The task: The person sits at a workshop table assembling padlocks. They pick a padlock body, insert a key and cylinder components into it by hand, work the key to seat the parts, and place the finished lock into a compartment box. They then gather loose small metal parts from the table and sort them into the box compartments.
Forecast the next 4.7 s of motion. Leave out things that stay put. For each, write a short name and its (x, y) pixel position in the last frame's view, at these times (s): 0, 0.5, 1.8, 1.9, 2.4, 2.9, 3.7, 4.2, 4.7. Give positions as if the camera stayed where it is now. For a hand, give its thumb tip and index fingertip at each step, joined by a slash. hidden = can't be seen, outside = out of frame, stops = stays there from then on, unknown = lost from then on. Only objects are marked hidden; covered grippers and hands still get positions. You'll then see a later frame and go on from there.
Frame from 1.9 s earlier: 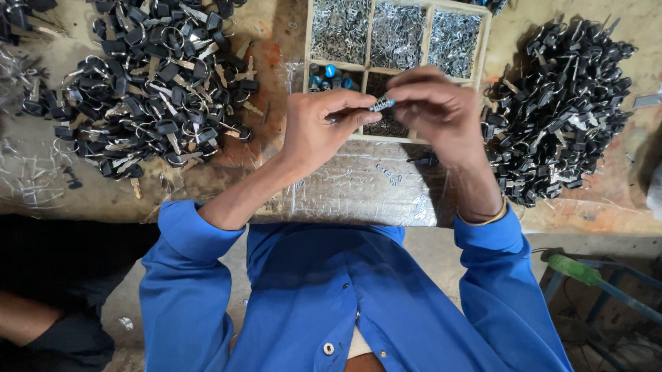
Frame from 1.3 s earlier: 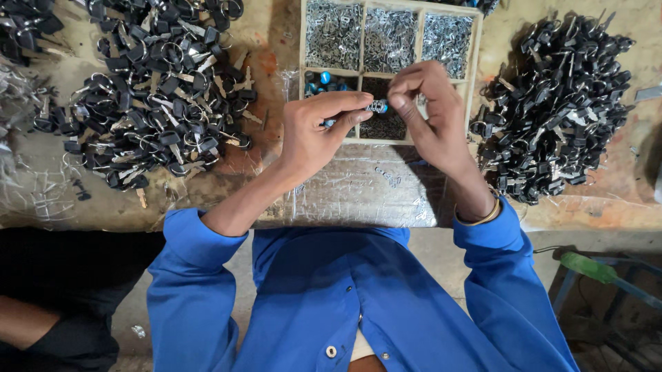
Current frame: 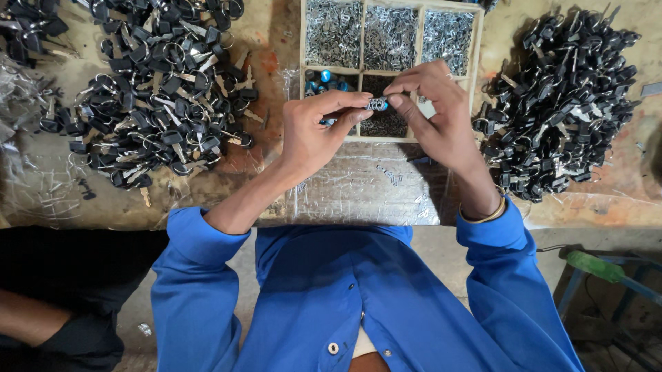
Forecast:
blue-capped lock cylinder: (378, 104) (375, 105) (380, 104) (381, 101) (366, 145) (355, 222) (359, 216) (351, 217) (349, 212)
left hand: (365, 110)/(366, 96) (367, 113)/(366, 99) (371, 113)/(369, 100) (371, 110)/(369, 97) (356, 155)/(352, 142) (350, 230)/(345, 214) (351, 230)/(349, 219) (346, 227)/(341, 217) (346, 221)/(340, 212)
right hand: (392, 99)/(392, 90) (384, 105)/(388, 94) (416, 116)/(414, 104) (435, 139)/(434, 128) (416, 203)/(426, 191) (385, 236)/(384, 231) (364, 224)/(370, 216) (381, 228)/(388, 213) (361, 222)/(363, 215)

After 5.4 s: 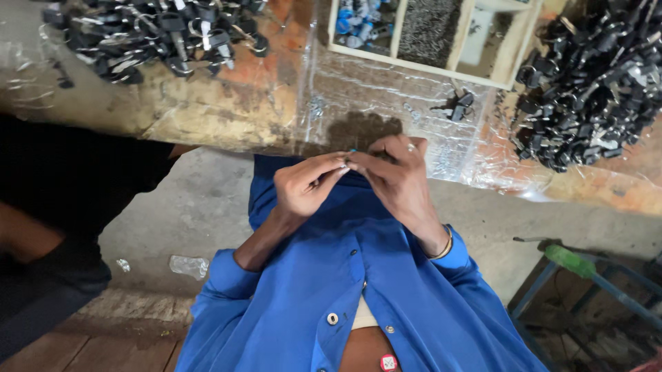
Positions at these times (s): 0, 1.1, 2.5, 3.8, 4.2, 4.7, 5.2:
blue-capped lock cylinder: (350, 156) (337, 160) (360, 160) (372, 168) (378, 172) (363, 165) (365, 163)
left hand: (341, 167)/(337, 157) (332, 172)/(327, 161) (356, 172)/(352, 158) (363, 181)/(363, 172) (369, 184)/(367, 171) (357, 175)/(352, 164) (360, 172)/(356, 160)
right hand: (354, 168)/(353, 153) (371, 176)/(370, 167) (377, 170)/(391, 158) (375, 184)/(383, 178) (406, 177)/(421, 167) (388, 185)/(406, 165) (381, 177)/(386, 169)

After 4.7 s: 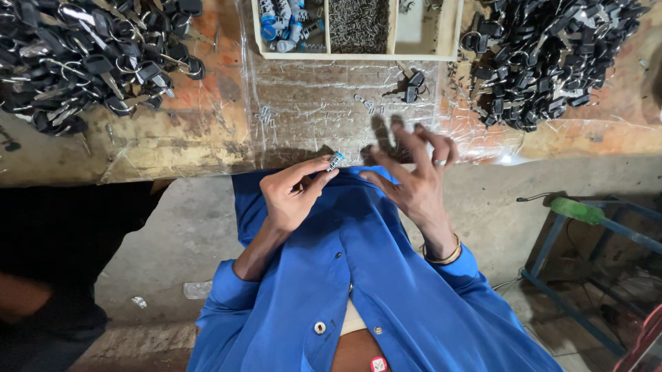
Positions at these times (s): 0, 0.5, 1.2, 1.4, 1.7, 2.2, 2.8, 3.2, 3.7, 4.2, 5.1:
blue-capped lock cylinder: (335, 161) (336, 159) (336, 159) (334, 157) (334, 156) (333, 155) (336, 154) (349, 168) (337, 155) (333, 148) (332, 145)
black-headed keys on a ring: (411, 87) (411, 87) (411, 87) (411, 87) (411, 87) (411, 87) (411, 87) (411, 87) (411, 87) (354, 152) (368, 140)
left hand: (332, 173)/(324, 163) (334, 169)/(326, 158) (332, 169)/(325, 158) (330, 169)/(322, 158) (330, 169)/(322, 157) (330, 167)/(322, 155) (328, 169)/(326, 155) (337, 179)/(338, 172) (336, 161)/(334, 149) (329, 154)/(320, 148) (326, 150)/(296, 153)
right hand: (365, 177)/(377, 154) (353, 171)/(355, 161) (361, 154)/(364, 134) (369, 161)/(379, 132) (367, 172)/(369, 164) (369, 175)/(368, 165) (339, 168)/(346, 152) (347, 182)/(352, 156) (407, 102)/(420, 90) (344, 157)/(353, 149) (359, 146)/(363, 138)

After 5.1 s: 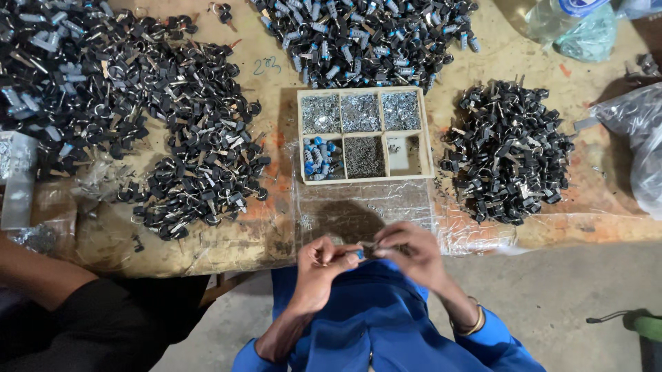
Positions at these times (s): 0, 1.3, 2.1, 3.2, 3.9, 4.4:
bunch of small silver metal wafers: hidden hidden hidden hidden (366, 111) (365, 125)
left hand: (352, 258)/(328, 262) (345, 261)/(335, 265) (310, 227)/(307, 222) (299, 151)/(302, 142) (303, 155)/(308, 148) (337, 215)/(336, 192)
right hand: (379, 254)/(381, 246) (466, 89)/(457, 86) (385, 120)/(373, 111) (372, 128)/(353, 119) (361, 120)/(353, 112) (371, 126)/(360, 117)

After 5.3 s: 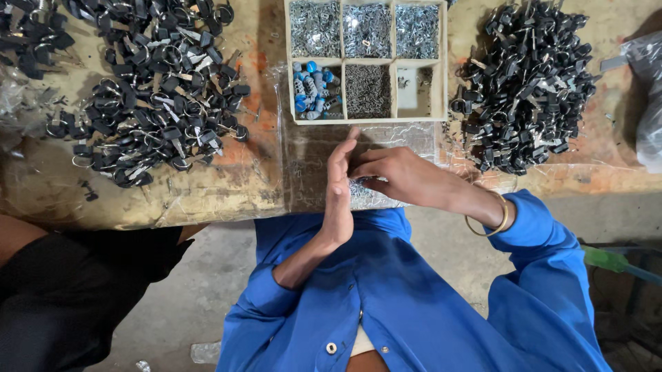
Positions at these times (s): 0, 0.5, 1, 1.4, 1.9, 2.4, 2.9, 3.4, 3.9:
bunch of small silver metal wafers: (362, 186) (358, 170) (358, 170) (358, 170) (358, 170) (358, 170) (361, 173) (358, 178) (358, 178)
left hand: (336, 187)/(350, 137) (319, 188)/(340, 139) (326, 177)/(343, 137) (328, 170)/(345, 134) (330, 174)/(345, 137) (327, 180)/(344, 135) (341, 189)/(360, 136) (326, 185)/(349, 135) (322, 191)/(344, 142)
right hand: (366, 189)/(354, 177) (374, 156)/(365, 150) (356, 47)/(343, 27) (367, 36)/(348, 25) (364, 27)/(352, 10) (381, 154)/(369, 144) (368, 188)/(360, 177) (379, 169)/(371, 161) (387, 229)/(395, 200)

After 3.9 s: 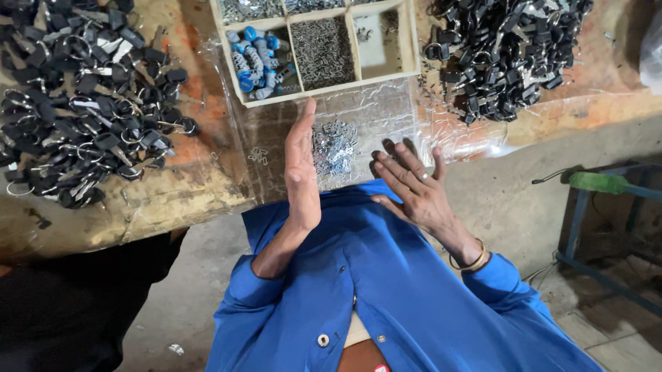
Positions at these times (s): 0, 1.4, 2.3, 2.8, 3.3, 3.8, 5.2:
left hand: (291, 172)/(310, 110) (297, 181)/(309, 112) (278, 193)/(282, 132) (286, 182)/(294, 115) (304, 188)/(309, 119) (274, 203)/(286, 147) (209, 164)/(231, 128)
right hand: (375, 195)/(379, 164) (336, 201)/(329, 158) (355, 201)/(334, 174) (321, 198)/(320, 140) (368, 178)/(357, 171) (373, 171)/(358, 158) outside

